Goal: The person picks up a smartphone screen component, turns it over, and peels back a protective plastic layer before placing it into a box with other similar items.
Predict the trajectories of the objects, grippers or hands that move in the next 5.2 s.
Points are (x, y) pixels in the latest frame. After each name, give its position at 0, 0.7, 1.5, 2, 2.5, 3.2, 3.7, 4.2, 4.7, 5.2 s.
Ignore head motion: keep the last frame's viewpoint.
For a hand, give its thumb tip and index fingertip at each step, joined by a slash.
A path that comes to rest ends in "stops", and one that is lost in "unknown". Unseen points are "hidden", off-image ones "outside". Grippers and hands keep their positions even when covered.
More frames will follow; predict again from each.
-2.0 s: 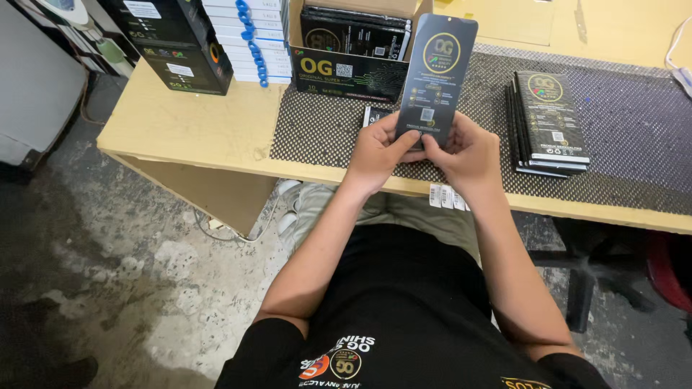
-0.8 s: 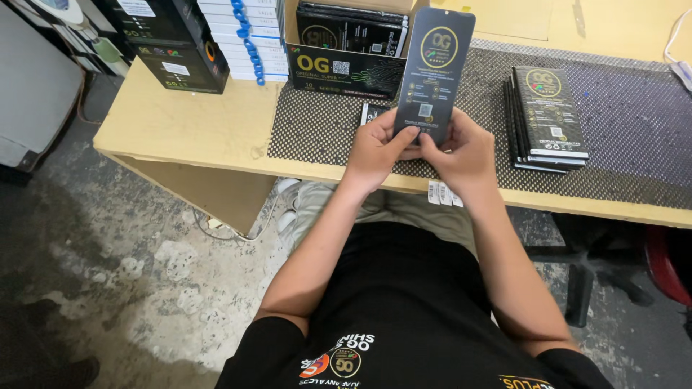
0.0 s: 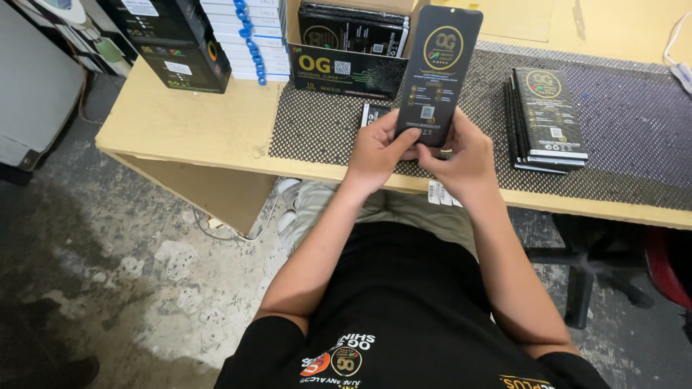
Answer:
smartphone screen with flex cable: (438, 76) (435, 77) (444, 83) (448, 86) (440, 72) (461, 104) (460, 109) stops
left hand: (418, 129)/(421, 109) (416, 131)/(419, 110) (424, 138)/(428, 117) (437, 151)/(437, 103) (433, 160)/(458, 105) (444, 183)/(499, 127) (428, 204)/(453, 164) (455, 196)/(490, 142) (440, 197)/(462, 157) (460, 205)/(491, 157)
right hand: (417, 144)/(433, 123) (426, 142)/(432, 116) (436, 146)/(440, 120) (423, 160)/(443, 120) (451, 199)/(476, 154) (462, 207)/(477, 237) (477, 215)/(472, 245) (434, 216)/(441, 209) (425, 225)/(437, 213) (428, 225)/(437, 223)

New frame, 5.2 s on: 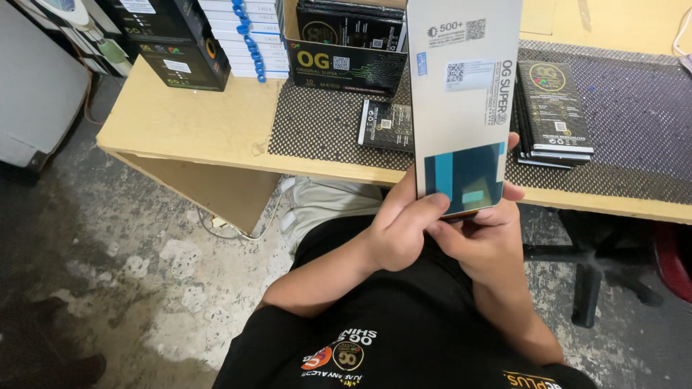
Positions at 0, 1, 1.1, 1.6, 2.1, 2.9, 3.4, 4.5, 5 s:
smartphone screen with flex cable: (463, 105) (461, 108) (462, 108) (465, 111) (488, 112) (483, 36) (471, 29) (473, 54) (477, 56)
left hand: (461, 202)/(492, 152) (433, 199)/(450, 157) (439, 199)/(459, 159) (445, 201)/(468, 173) (450, 211)/(474, 200) (448, 115)/(468, 64) (455, 87)/(504, 45) (464, 129)/(511, 83) (464, 138)/(512, 91)
right hand: (429, 222)/(438, 220) (432, 229)/(437, 227) (436, 229)/(442, 224) (434, 233)/(438, 223) (449, 250)/(445, 233) (436, 258)/(430, 251) (453, 270)/(474, 243) (479, 230)/(490, 218) (496, 255)/(499, 235)

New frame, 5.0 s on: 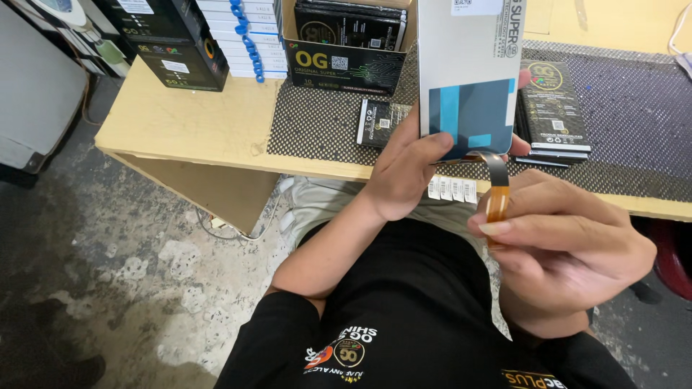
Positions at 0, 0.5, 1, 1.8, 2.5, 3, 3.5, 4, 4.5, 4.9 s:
smartphone screen with flex cable: (470, 52) (469, 59) (499, 99) (503, 114) (468, 93) (467, 97) (463, 89) (499, 84) (443, 91) (423, 94)
left hand: (458, 133)/(506, 87) (458, 138)/(510, 93) (431, 169)/(506, 133) (477, 214)/(490, 199) (460, 186)/(481, 150) (459, 175)/(451, 112) (461, 166)/(447, 103) (478, 179)/(467, 94) (465, 153)/(448, 104) (418, 147)/(418, 113)
right hand: (491, 249)/(493, 229) (496, 251)/(501, 229) (530, 169)/(541, 172) (523, 87)/(525, 84) (452, 179)/(482, 114) (425, 170)/(480, 104) (440, 157)/(472, 102) (484, 130)/(515, 81) (425, 146)/(458, 99) (426, 156)/(466, 103)

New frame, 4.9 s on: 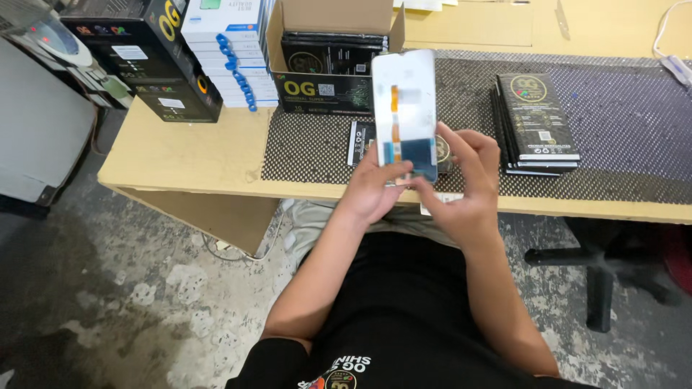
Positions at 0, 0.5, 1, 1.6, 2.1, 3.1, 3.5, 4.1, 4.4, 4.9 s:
smartphone screen with flex cable: (405, 117) (424, 134) (436, 163) (452, 243) (473, 226) (482, 139) (481, 152) (445, 247) (465, 274) (471, 270)
left hand: (407, 166)/(405, 134) (418, 176)/(426, 131) (425, 223)/(442, 175) (409, 298)/(462, 230) (438, 261)/(449, 194) (451, 233)/(426, 150) (434, 247)/(435, 185) (431, 278)/(420, 214) (463, 285)/(467, 238) (463, 285)/(423, 284)
right hand: (412, 177)/(446, 126) (412, 204)/(424, 159) (434, 248)/(416, 224) (503, 239)/(499, 205) (553, 193)/(568, 166) (455, 142)/(463, 135) (453, 158)/(458, 145) (425, 275)/(427, 257) (447, 316)/(445, 285) (439, 303)/(444, 290)

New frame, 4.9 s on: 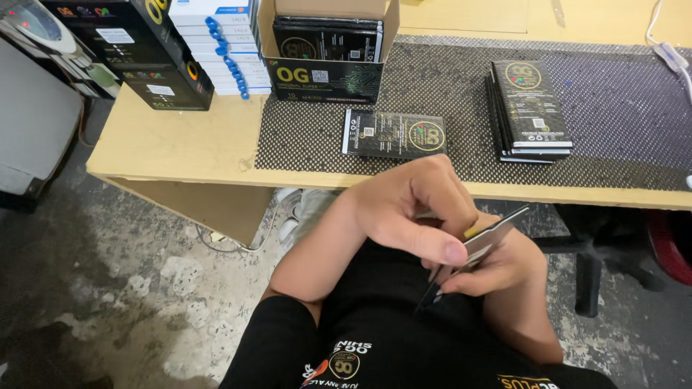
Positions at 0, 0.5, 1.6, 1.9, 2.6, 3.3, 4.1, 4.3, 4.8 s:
smartphone screen with flex cable: (474, 251) (449, 219) (434, 257) (440, 257) (473, 101) (418, 95) (432, 125) (429, 124) (425, 128)
small white barcode sticker: hidden hidden hidden hidden hidden (462, 188) (514, 179) (447, 152) (420, 127)
left hand: (469, 264)/(427, 264) (420, 186)/(457, 146) (381, 247)/(442, 210) (393, 249)/(485, 203) (459, 197)/(452, 117) (433, 193)/(426, 109) (418, 215)/(434, 133) (416, 232)/(428, 150) (408, 220)/(416, 139)
right hand: (440, 285)/(445, 273) (425, 246)/(421, 217) (421, 284)/(412, 251) (413, 286)/(420, 277) (443, 93)/(462, 82) (475, 194)/(471, 219) (517, 175)/(522, 188) (454, 147)/(469, 156) (423, 123)/(444, 129)

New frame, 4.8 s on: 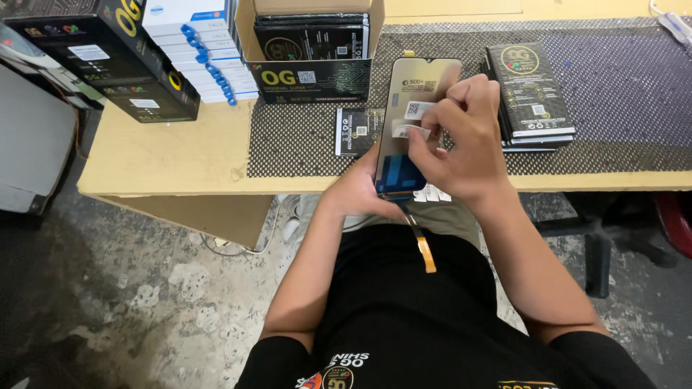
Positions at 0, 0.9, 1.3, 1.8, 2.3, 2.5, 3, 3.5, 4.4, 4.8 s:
smartphone screen with flex cable: (415, 128) (406, 124) (410, 127) (407, 121) (434, 114) (474, 108) (560, 127) (607, 118) (600, 134) hidden
black OG packaging sleeve: (363, 131) (363, 131) (363, 131) (363, 131) (363, 131) (363, 131) (394, 129) (442, 135) (587, 154) (610, 152)
left hand: (405, 223)/(407, 139) (411, 212)/(408, 131) (410, 223)/(406, 145) (417, 218)/(409, 139) (444, 161)/(434, 103) (461, 163)/(451, 110) (430, 176)/(431, 105) (452, 175)/(478, 99) (540, 200)/(545, 103) (559, 199)/(519, 86)
right hand: (412, 125)/(434, 131) (411, 124)/(465, 119) (373, 143)/(441, 63) (429, 141)/(471, 74) (433, 177)/(443, 128) (446, 165)/(454, 155) (549, 155)/(555, 142) (575, 151)/(590, 135) (566, 177)/(576, 147) (508, 215)/(548, 151)

